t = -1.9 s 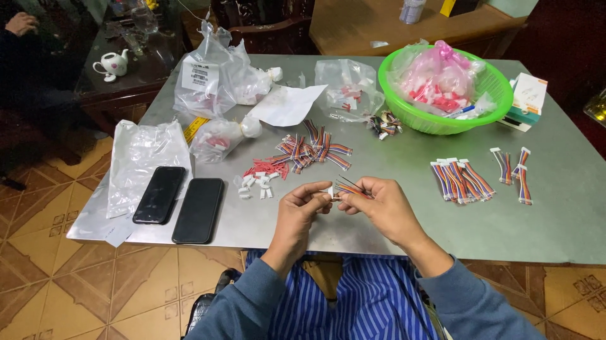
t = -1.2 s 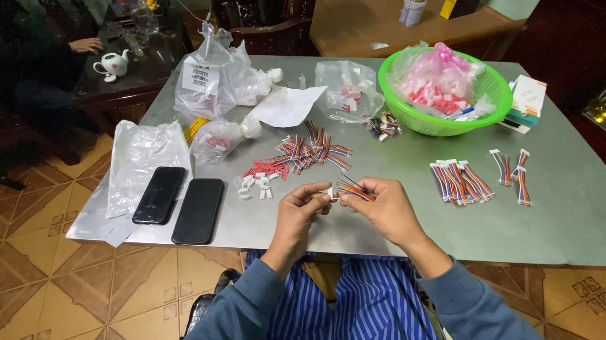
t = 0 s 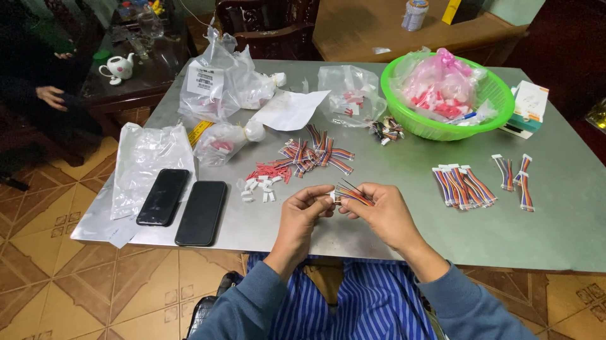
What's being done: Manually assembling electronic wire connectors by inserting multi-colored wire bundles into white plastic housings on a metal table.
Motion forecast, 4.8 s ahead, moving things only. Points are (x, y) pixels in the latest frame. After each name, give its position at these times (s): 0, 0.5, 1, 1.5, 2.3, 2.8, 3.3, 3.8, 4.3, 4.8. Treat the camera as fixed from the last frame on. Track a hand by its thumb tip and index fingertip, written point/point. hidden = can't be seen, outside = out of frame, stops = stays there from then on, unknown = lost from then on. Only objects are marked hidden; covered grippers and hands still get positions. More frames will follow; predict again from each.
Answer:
multi-colored wire bundle: (355, 195) (351, 195) (348, 196) (351, 210) (351, 195) stops

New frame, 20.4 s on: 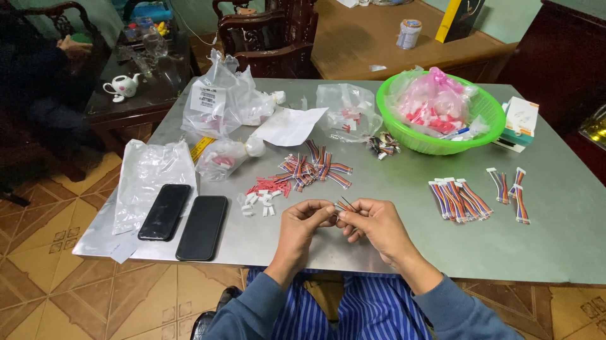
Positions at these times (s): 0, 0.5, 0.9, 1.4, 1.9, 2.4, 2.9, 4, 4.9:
right hand: (339, 215)/(340, 219) (337, 218)/(340, 221) (342, 209)/(341, 211) (359, 191)/(345, 209) (339, 206)/(339, 212) (339, 212)/(340, 213) (345, 209)/(345, 211) (351, 207)/(350, 209) (351, 207)/(351, 213)

